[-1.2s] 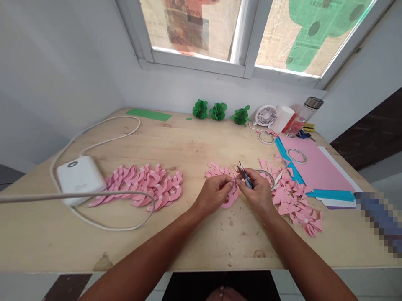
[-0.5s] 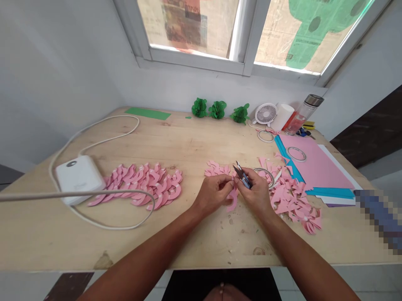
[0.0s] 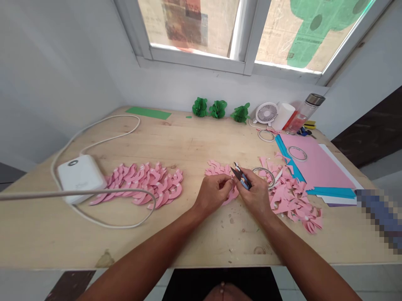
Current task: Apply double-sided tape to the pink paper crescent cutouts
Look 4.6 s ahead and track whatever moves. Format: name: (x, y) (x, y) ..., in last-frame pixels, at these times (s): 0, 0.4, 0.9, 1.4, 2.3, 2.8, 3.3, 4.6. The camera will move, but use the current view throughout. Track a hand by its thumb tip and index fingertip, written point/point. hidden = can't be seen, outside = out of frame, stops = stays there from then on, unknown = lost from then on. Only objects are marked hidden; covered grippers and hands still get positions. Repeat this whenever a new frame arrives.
small blue-handled thread snips: (242, 176) (242, 177) (243, 176) (247, 174) (248, 172) (253, 169) (247, 171) (242, 174)
pink paper crescent cutout: (233, 192) (232, 192) (233, 192) (234, 192) (234, 193) (226, 181) (227, 172) (228, 175)
left hand: (231, 183)/(235, 189) (229, 183)/(232, 191) (231, 185)/(231, 191) (234, 184)/(234, 189) (240, 189)/(239, 194) (233, 176)/(231, 181) (232, 177)/(229, 172) (236, 177)/(229, 180)
right hand: (237, 181)/(233, 172) (238, 182)/(233, 173) (240, 181)/(235, 173) (239, 177)/(237, 172) (240, 177)/(238, 168) (243, 173)/(242, 167) (238, 176)/(237, 175) (235, 179)/(232, 179)

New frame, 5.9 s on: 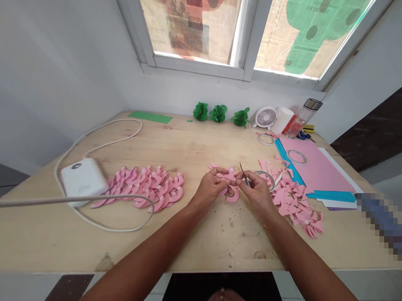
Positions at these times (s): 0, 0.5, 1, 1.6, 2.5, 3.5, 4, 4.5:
left hand: (234, 180)/(228, 175) (240, 185)/(236, 185) (235, 184)/(233, 186) (235, 186)/(232, 187) (234, 187)/(233, 189) (230, 187)/(229, 192) stops

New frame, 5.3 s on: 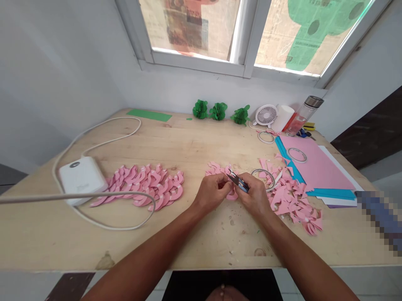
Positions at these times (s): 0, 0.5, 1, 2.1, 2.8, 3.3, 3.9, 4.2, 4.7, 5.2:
small blue-handled thread snips: (239, 181) (242, 178) (243, 177) (241, 180) (240, 186) (237, 185) (234, 186) (233, 186) (234, 186) (244, 177)
pink paper crescent cutout: (231, 179) (233, 177) (234, 176) (216, 160) (219, 159) (217, 165) (219, 166) (218, 166) (214, 160) (219, 167)
left hand: (230, 185)/(233, 189) (229, 184)/(228, 191) (234, 184)/(232, 189) (229, 172)/(227, 175) (229, 175)/(227, 178) (226, 172)/(223, 182) (229, 175)/(222, 185) (229, 177)/(221, 186) (227, 173)/(220, 182) (231, 174)/(228, 183)

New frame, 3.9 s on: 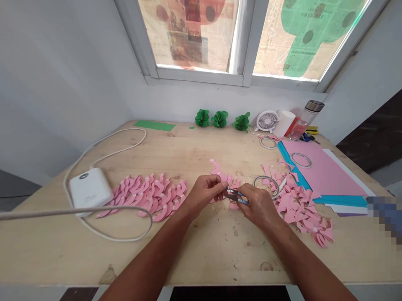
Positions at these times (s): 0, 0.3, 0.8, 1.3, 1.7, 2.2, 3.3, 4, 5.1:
small blue-handled thread snips: (237, 195) (235, 195) (236, 194) (246, 185) (245, 182) (246, 183) (244, 187) (251, 181) (243, 185)
pink paper crescent cutout: (220, 175) (220, 175) (216, 168) (221, 175) (220, 175) (221, 175) (232, 180) (240, 176) (239, 179)
left hand: (230, 184)/(224, 194) (231, 186)/(223, 195) (228, 181)/(222, 191) (233, 182)/(230, 192) (236, 184)/(234, 193) (238, 186)/(236, 195) (237, 194)/(236, 205) (236, 190)/(234, 192) (232, 192)/(236, 195)
right hand: (242, 199)/(240, 200) (241, 199)/(240, 200) (240, 197)/(241, 198) (240, 188)/(238, 190) (238, 188)/(238, 191) (239, 187)/(240, 191) (238, 192)/(237, 192) (245, 186)/(245, 187) (237, 191)/(238, 194)

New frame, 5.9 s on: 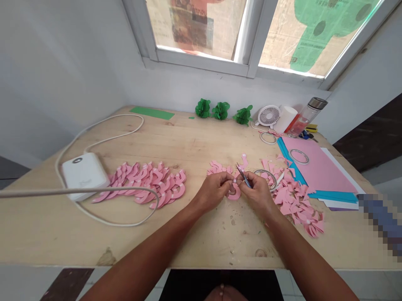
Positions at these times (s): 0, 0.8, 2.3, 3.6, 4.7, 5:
small blue-handled thread snips: (244, 176) (243, 176) (247, 175) (250, 178) (254, 172) (255, 172)
left hand: (232, 184)/(237, 186) (234, 184)/(238, 188) (234, 180)/(233, 184) (234, 182)/(239, 181) (235, 175)/(233, 177) (239, 178)/(237, 179)
right hand: (238, 181)/(238, 184) (238, 182)/(238, 185) (241, 177)/(239, 179) (243, 178)/(239, 178) (248, 174)/(241, 169) (249, 173)/(241, 170)

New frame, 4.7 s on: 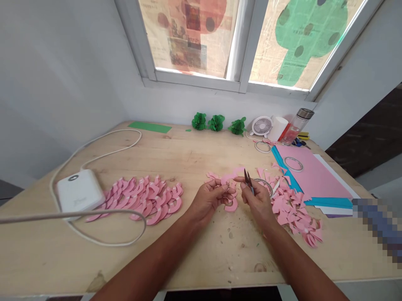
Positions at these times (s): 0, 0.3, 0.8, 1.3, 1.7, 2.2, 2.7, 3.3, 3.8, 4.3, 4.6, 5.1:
small blue-handled thread snips: (249, 182) (249, 182) (240, 195) (237, 193) (237, 189) (234, 190) (232, 191) (231, 191) (233, 192) (233, 190) (236, 188) (244, 185)
pink paper crescent cutout: (232, 175) (233, 180) (227, 184) (219, 177) (219, 174) (225, 179) (227, 180) (227, 180) (225, 179) (226, 178) (220, 175) (229, 181)
left hand: (230, 186)/(228, 188) (233, 189)/(232, 190) (231, 188)/(231, 190) (221, 181)/(217, 174) (218, 183)/(222, 182) (228, 187)/(228, 188) (228, 186)/(227, 189) (229, 188)/(225, 191) (228, 187)/(225, 191) (228, 186)/(225, 189) (223, 181)/(223, 183) (231, 187)/(231, 188)
right hand: (242, 184)/(236, 179) (243, 184)/(236, 181) (234, 195)/(229, 199) (238, 197)/(231, 190) (238, 193)/(235, 186) (236, 194)/(233, 188) (236, 195)/(232, 189) (234, 196)/(232, 190) (233, 195)/(231, 191) (233, 194)/(231, 190) (234, 192)/(232, 186) (235, 189)/(235, 189)

